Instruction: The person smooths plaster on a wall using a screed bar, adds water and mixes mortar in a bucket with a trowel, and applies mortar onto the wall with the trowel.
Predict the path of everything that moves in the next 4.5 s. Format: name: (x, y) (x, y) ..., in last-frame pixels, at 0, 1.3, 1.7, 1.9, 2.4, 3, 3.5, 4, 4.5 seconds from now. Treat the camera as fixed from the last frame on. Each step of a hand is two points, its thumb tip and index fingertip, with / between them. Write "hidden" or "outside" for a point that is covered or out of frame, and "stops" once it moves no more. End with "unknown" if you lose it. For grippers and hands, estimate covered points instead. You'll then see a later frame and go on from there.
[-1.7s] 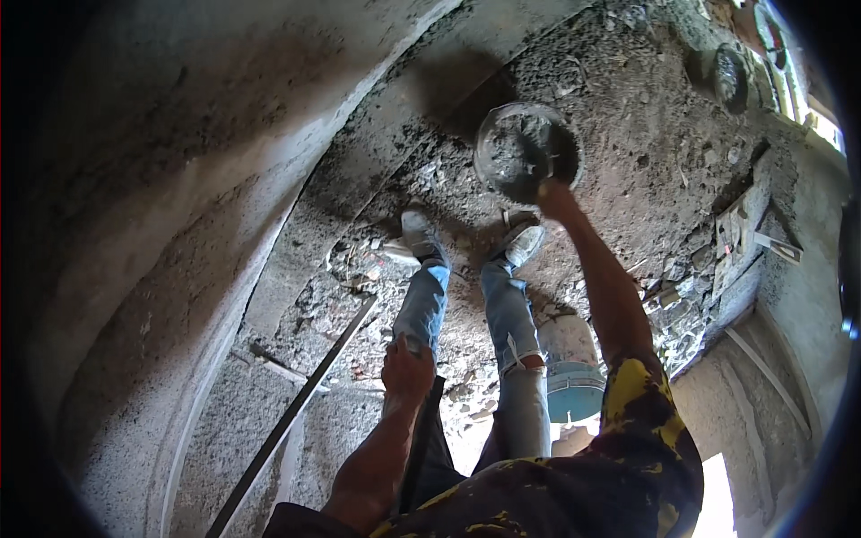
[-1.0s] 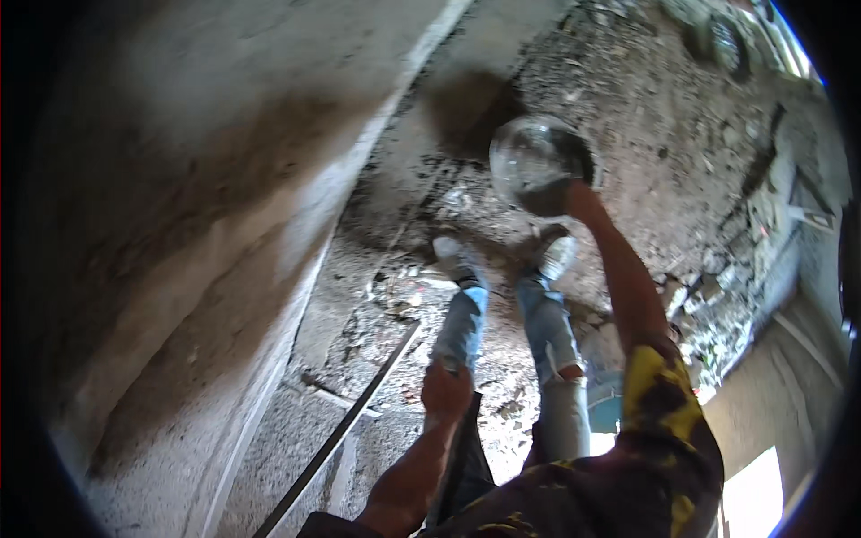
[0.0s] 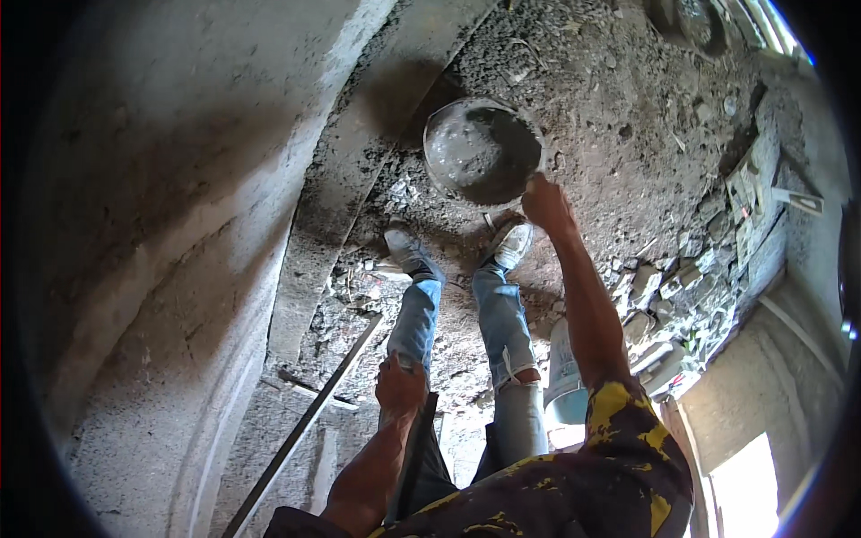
metal trowel: (518, 167) (523, 172) (484, 164) (512, 184) (484, 161) (605, 244) (640, 344) (390, 207) (483, 153)
left hand: (416, 363)/(393, 353) (405, 353)/(383, 340) (408, 353)/(386, 339) (399, 357)/(378, 342) (396, 364)/(378, 352) (305, 397)/(272, 389) unknown
right hand: (522, 191)/(525, 191) (535, 188)/(542, 182) (497, 195)/(503, 199) (526, 203)/(539, 195) (484, 207)/(489, 203) (579, 286)/(571, 281) (562, 312)/(577, 315) (379, 286)/(390, 284) (485, 190)/(492, 189)

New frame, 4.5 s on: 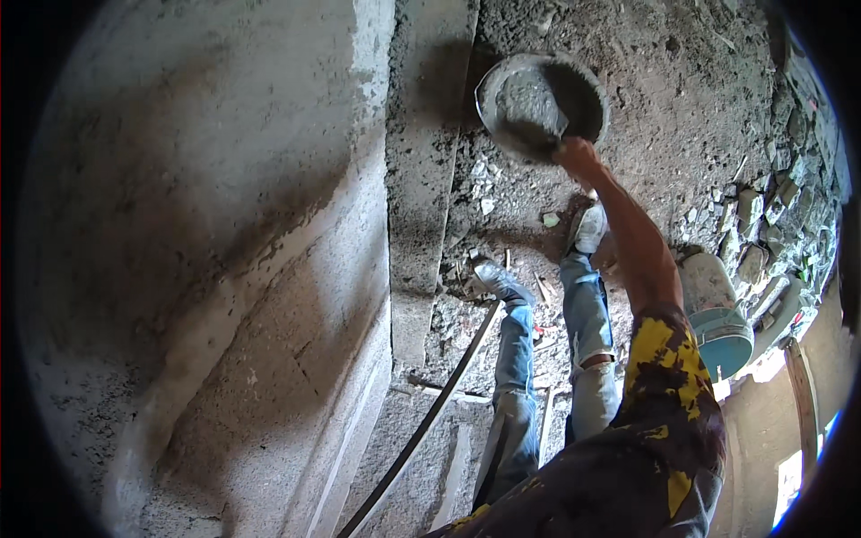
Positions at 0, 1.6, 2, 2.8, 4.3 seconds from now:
metal trowel: (542, 116) (512, 177) (544, 116) (757, 204) (546, 123)
right hand: (558, 152)/(564, 149) (502, 255)/(504, 250) (560, 164)/(565, 155) (720, 256)/(718, 244) (563, 171)/(571, 154)

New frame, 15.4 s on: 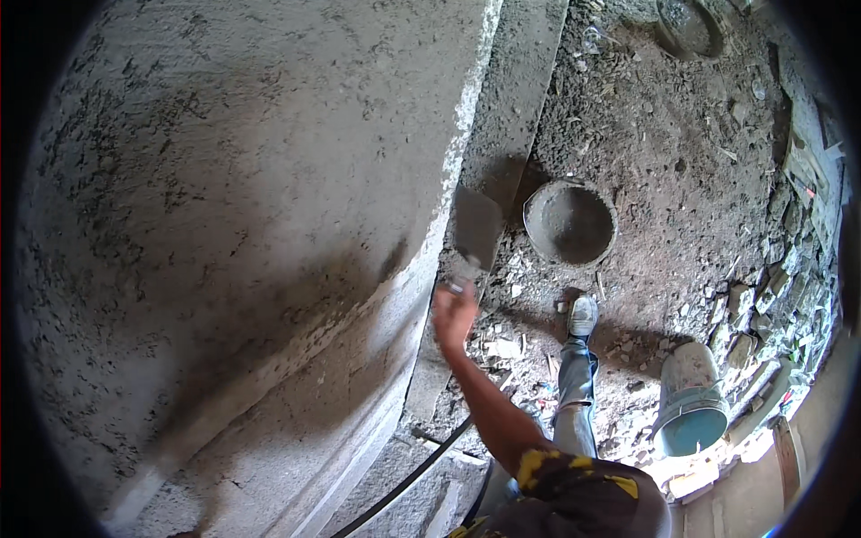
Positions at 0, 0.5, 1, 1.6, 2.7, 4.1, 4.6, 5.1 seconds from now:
metal trowel: (475, 235) (530, 233) (575, 232) (750, 417) (415, 279) (378, 416) (655, 294) (597, 232)
right hand: (450, 282)/(458, 275) (582, 245)/(584, 246) (579, 273)/(581, 274) (683, 365)/(691, 368) (403, 303)/(404, 309) (397, 454)/(397, 448) (617, 356)/(628, 350) (614, 271)/(619, 265)

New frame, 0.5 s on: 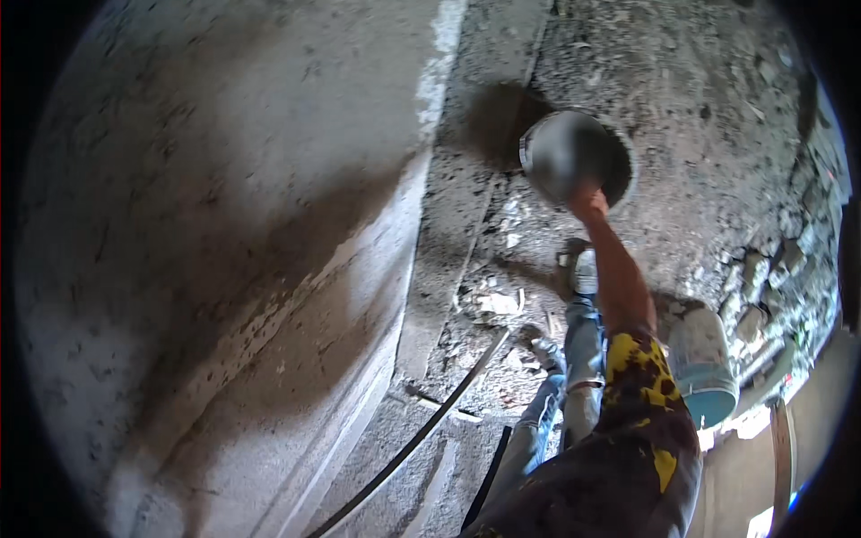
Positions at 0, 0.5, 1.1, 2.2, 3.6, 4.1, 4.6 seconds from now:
metal trowel: (518, 178) (573, 176) (767, 417) (377, 242) (345, 413) (686, 269) (599, 177)
right hand: (579, 192)/(581, 193) (579, 227)/(581, 228) (704, 352)/(713, 356) (367, 271)/(369, 277) (375, 448)/(373, 444) (632, 342)/(645, 335) (621, 226)/(627, 218)

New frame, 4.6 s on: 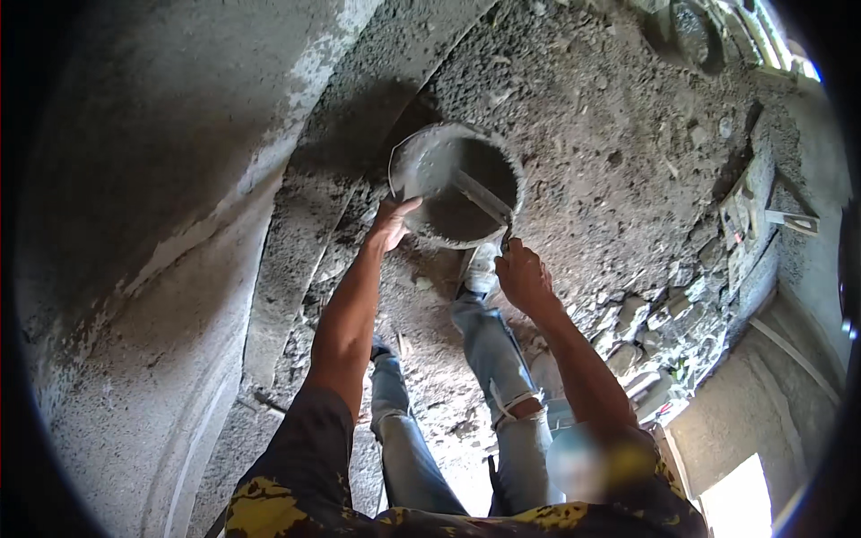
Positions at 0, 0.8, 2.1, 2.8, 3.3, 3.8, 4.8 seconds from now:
metal trowel: (487, 202) (404, 307) outside outside outside (470, 525) (500, 513)
dark mortar bucket: (456, 186) (363, 414) outside outside outside outside hidden
left hand: (421, 202)/(419, 195) (343, 386)/(339, 374) outside outside outside outside outside
right hand: (501, 259)/(509, 252) (444, 356)/(451, 354) outside outside outside outside/(549, 535) (665, 517)/(685, 487)

